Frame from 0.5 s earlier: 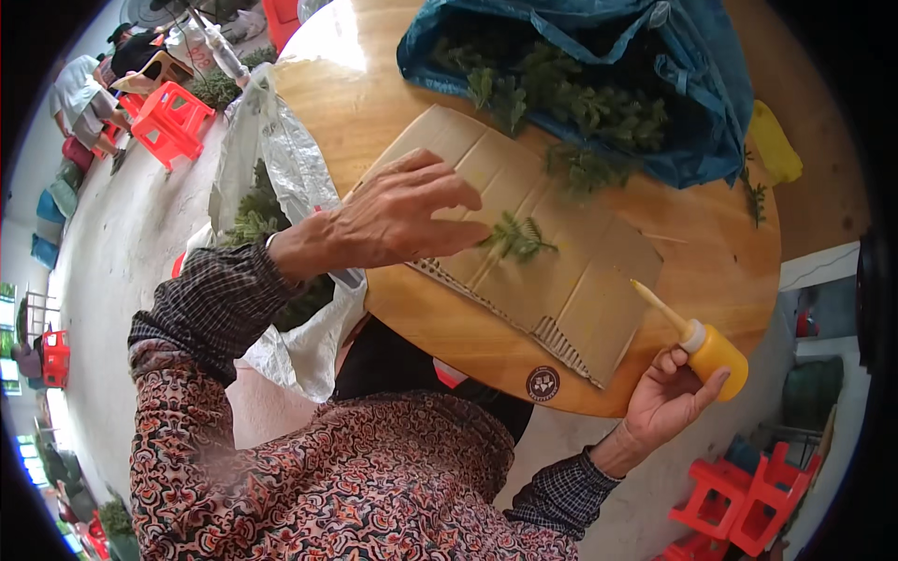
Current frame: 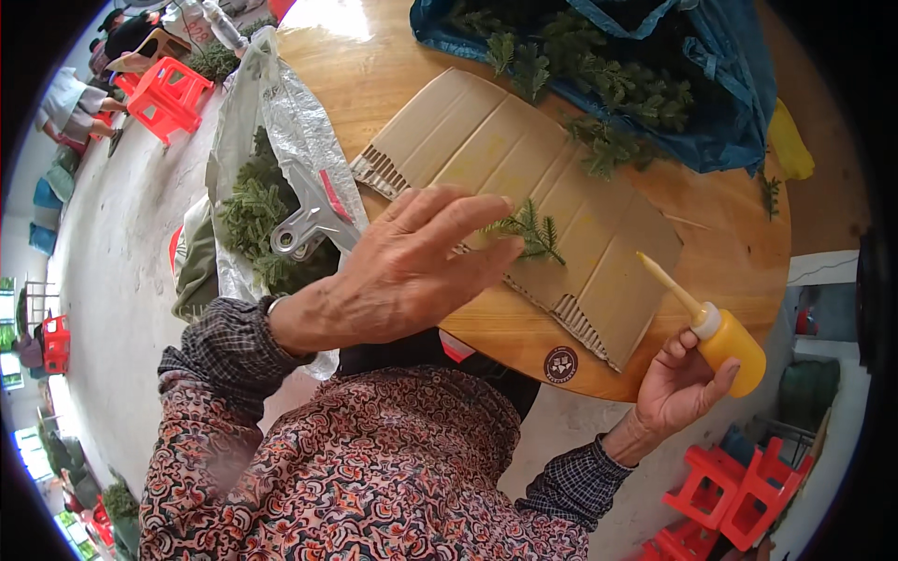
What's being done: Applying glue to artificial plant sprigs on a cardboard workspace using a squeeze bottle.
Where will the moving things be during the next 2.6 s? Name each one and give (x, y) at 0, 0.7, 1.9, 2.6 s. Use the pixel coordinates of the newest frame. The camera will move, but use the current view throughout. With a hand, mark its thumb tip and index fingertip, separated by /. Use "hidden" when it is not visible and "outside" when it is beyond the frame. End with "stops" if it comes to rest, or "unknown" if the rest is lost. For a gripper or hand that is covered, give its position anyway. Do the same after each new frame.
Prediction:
yellow glue squeeze bottle: (725, 346) (697, 333) (700, 340) (710, 340)
small green artificial fir sprig: (529, 233) (526, 254) (533, 252) (537, 253)
left hand: (493, 262)/(518, 240) (476, 307)/(508, 267) stops
right hand: (739, 364)/(722, 322) (725, 367)/(703, 300) (721, 352)/(708, 306) (732, 352)/(713, 314)

